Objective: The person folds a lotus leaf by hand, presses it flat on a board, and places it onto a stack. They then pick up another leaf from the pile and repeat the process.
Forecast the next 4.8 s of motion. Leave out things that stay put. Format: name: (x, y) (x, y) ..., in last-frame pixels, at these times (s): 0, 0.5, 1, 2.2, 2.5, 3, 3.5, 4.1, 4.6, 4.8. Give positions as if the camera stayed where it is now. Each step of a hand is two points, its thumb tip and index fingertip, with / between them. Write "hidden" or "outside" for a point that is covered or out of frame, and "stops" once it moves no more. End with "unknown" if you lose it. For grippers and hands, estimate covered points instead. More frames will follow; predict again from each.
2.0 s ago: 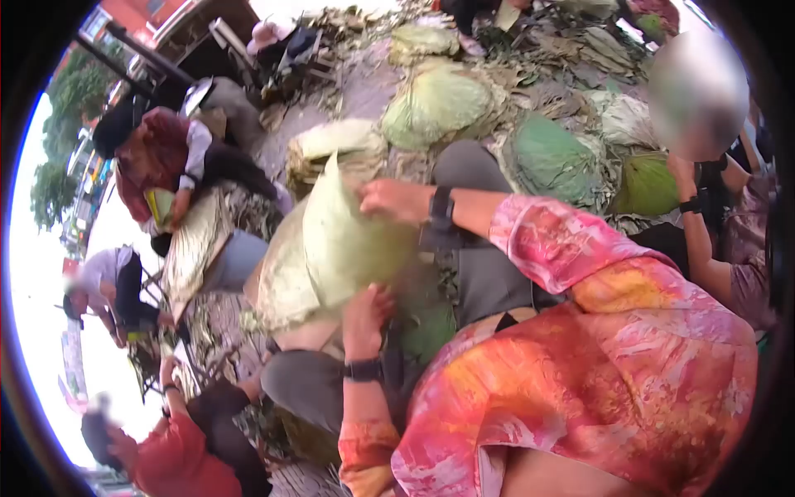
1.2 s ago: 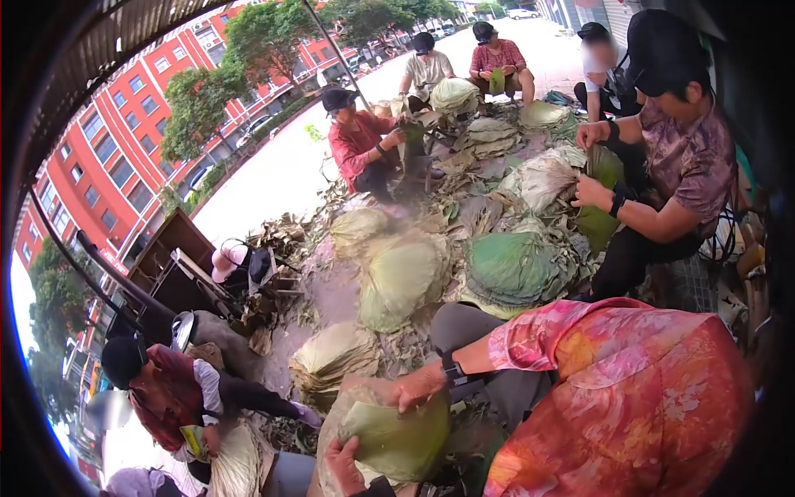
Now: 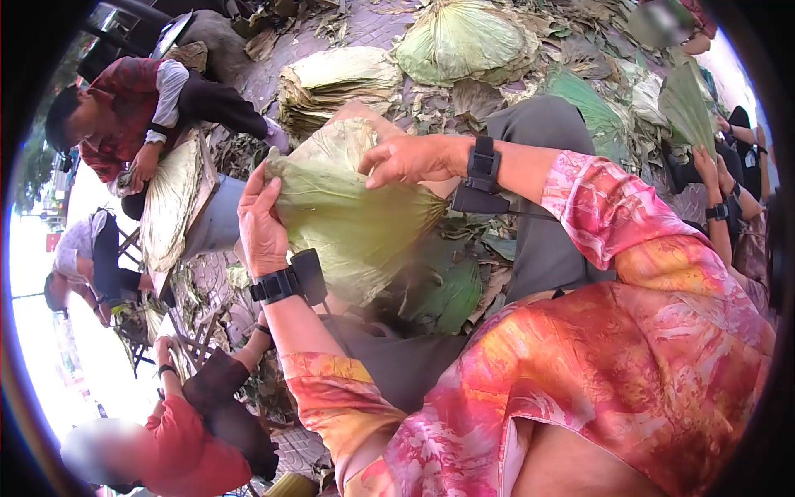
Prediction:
green lotus leaf: (352, 227) (350, 216) (356, 216) (360, 224) (361, 222) (366, 222) stops
left hand: (277, 181)/(270, 159) (300, 176)/(295, 154) (310, 164)/(306, 151) (321, 162)/(324, 163) (322, 162)/(325, 160) (324, 164)/(327, 162) (322, 158)/(323, 163) (330, 170)/(331, 169) (325, 164)/(327, 162) (327, 163)/(329, 162)
right hand: (367, 186)/(362, 180) (346, 148)/(332, 105) (345, 162)/(332, 137) (316, 153)/(320, 150) (317, 156)/(325, 151) (316, 159)/(325, 154) (313, 150)/(326, 151) (320, 160)/(330, 156) (317, 154)/(323, 149) (315, 151)/(323, 151)

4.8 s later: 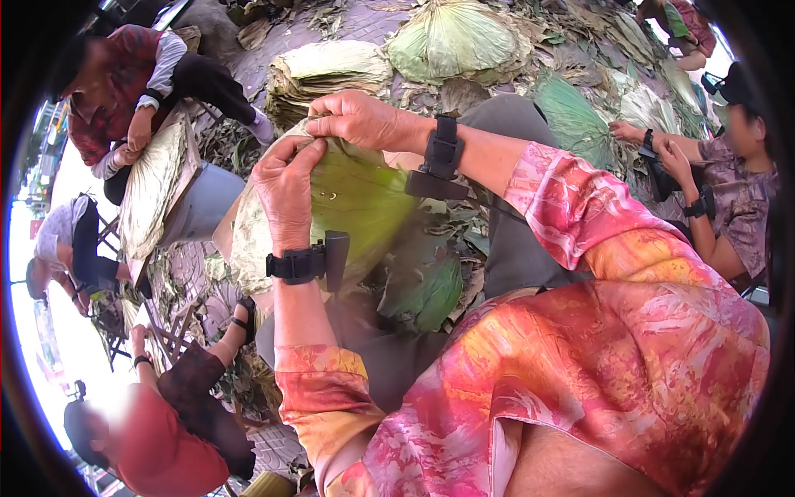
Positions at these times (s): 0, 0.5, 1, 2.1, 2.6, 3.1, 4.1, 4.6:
left hand: (318, 144)/(320, 143) (328, 156)/(328, 151) (324, 150)/(324, 149) (332, 156)/(332, 148) (328, 155)/(330, 153) (332, 157)/(334, 151) (334, 163)/(335, 156) (330, 164)/(332, 158)
right hand: (307, 131)/(314, 134) (314, 137)/(320, 135) (313, 140)/(320, 140) (322, 146)/(315, 124) (321, 150)/(320, 119) (315, 135)/(319, 122) (321, 149)/(330, 144) (326, 152)/(335, 148)

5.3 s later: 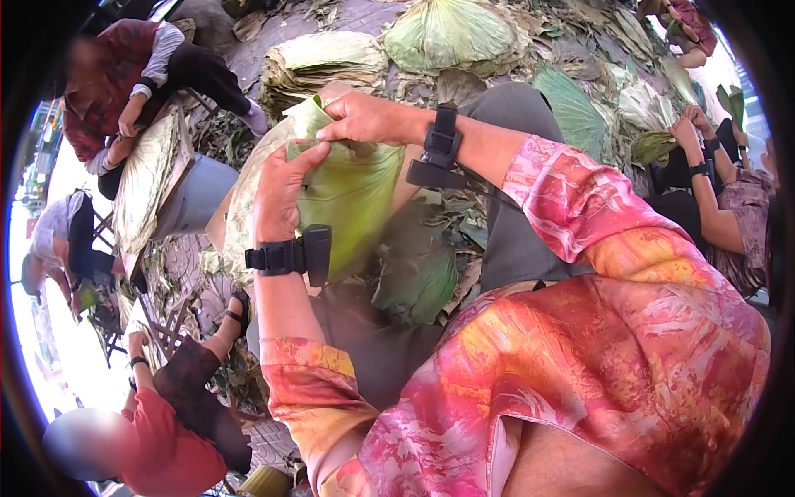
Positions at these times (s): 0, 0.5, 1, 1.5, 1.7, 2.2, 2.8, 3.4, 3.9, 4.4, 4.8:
left hand: (323, 148)/(321, 143) (326, 152)/(326, 148) (326, 153)/(325, 150) (331, 156)/(328, 149) (330, 157)/(326, 153) (316, 152)/(315, 149) (335, 154)/(328, 149) (323, 155)/(317, 150) (314, 158)/(306, 153) (338, 158)/(313, 145) (342, 164)/(329, 173)
right hand: (319, 136)/(327, 140) (317, 142)/(333, 138) (318, 139)/(335, 139) (319, 143)/(337, 143) (319, 141)/(333, 143) (322, 147)/(346, 145) (324, 144)/(340, 147) (326, 146)/(330, 148) (327, 149)/(333, 156) (323, 140)/(339, 146) (322, 144)/(345, 138)

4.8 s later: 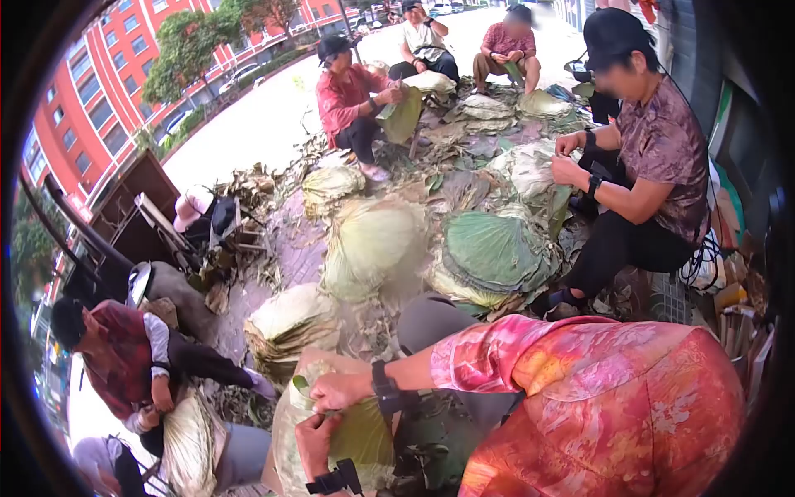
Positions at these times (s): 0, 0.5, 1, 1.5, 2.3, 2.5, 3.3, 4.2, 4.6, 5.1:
green lotus leaf: (358, 431) (360, 430) (379, 431) (397, 442) (357, 445) (355, 452) (371, 441) stops
left hand: (336, 417)/(332, 425) (340, 417)/(342, 416) (360, 419)/(364, 418) (370, 423)/(374, 423) (323, 433)/(321, 427) (334, 434)/(333, 429) (355, 427)/(354, 424) (353, 424)/(353, 421) (346, 433)/(351, 426) (339, 438)/(343, 430)
right hand: (317, 410)/(329, 400) (328, 413)/(336, 405) (351, 418)/(353, 409) (375, 409)/(375, 409) (353, 418)/(350, 418) (342, 423)/(343, 422) (333, 417)/(341, 415) (340, 422)/(351, 411) (340, 422)/(344, 414) (338, 424)/(345, 415)

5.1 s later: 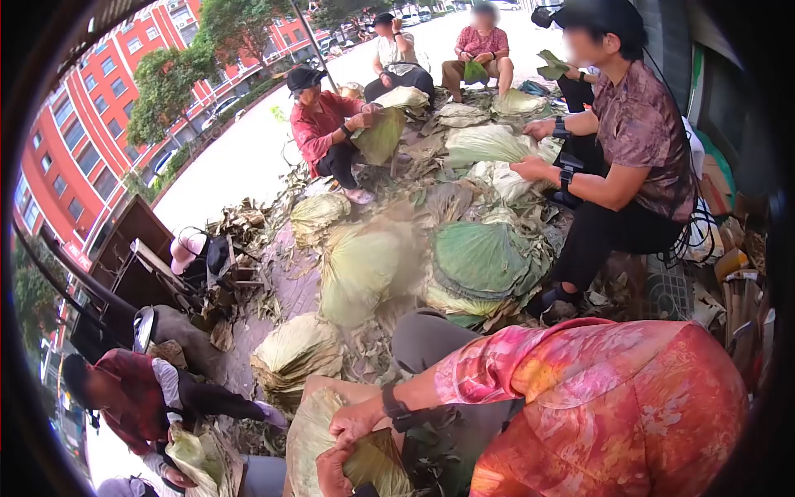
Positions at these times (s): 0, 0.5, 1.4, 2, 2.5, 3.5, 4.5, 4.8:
left hand: (344, 458)/(347, 451) (346, 461)/(348, 444) (347, 444)/(351, 446) (351, 442)/(352, 437) (347, 442)/(349, 439) (348, 442)/(349, 440) (351, 448)/(353, 446) (331, 444)/(333, 441)
right hand: (342, 446)/(348, 437) (342, 442)/(346, 433) (345, 440)/(350, 436) (341, 439)/(348, 434) (338, 435)/(349, 434) (342, 437)/(352, 435) (362, 428)/(374, 422) (351, 439)/(352, 438)

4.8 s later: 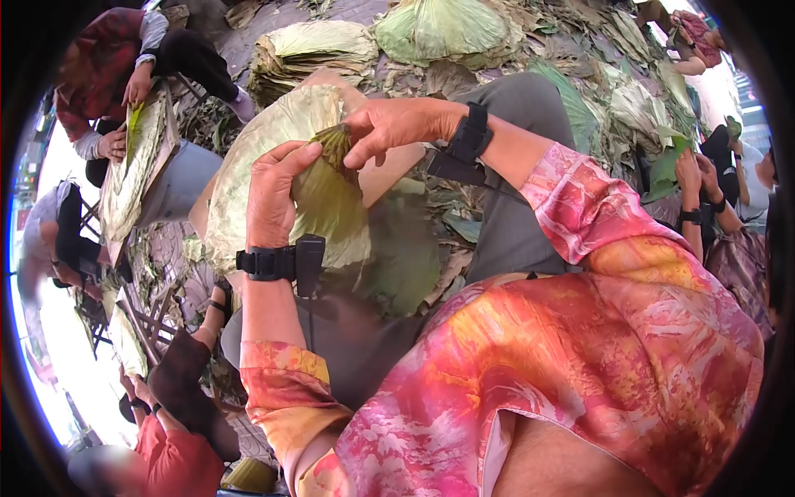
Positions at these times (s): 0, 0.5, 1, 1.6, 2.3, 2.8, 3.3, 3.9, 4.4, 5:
green lotus leaf: (329, 196) (342, 158) (315, 133) (301, 84) (305, 139) (278, 79) (336, 169) (314, 161) (262, 135) (272, 129)
left hand: (314, 147)/(317, 144) (277, 165)/(278, 160) (213, 155)/(213, 147) (198, 153)/(229, 150) (247, 157)/(239, 131) (287, 149)/(294, 126) (283, 152)/(281, 155) (232, 140)/(226, 138) (168, 128)/(169, 127) (209, 113)/(219, 111)
right hand: (347, 155)/(344, 155) (353, 61)/(352, 70) (381, 43)/(374, 46) (352, 69)/(341, 52) (349, 219)/(337, 215) (343, 45)/(325, 88) (344, 119)/(326, 92) (356, 121)/(342, 114) (345, 124)/(335, 126) (228, 93)/(229, 80)

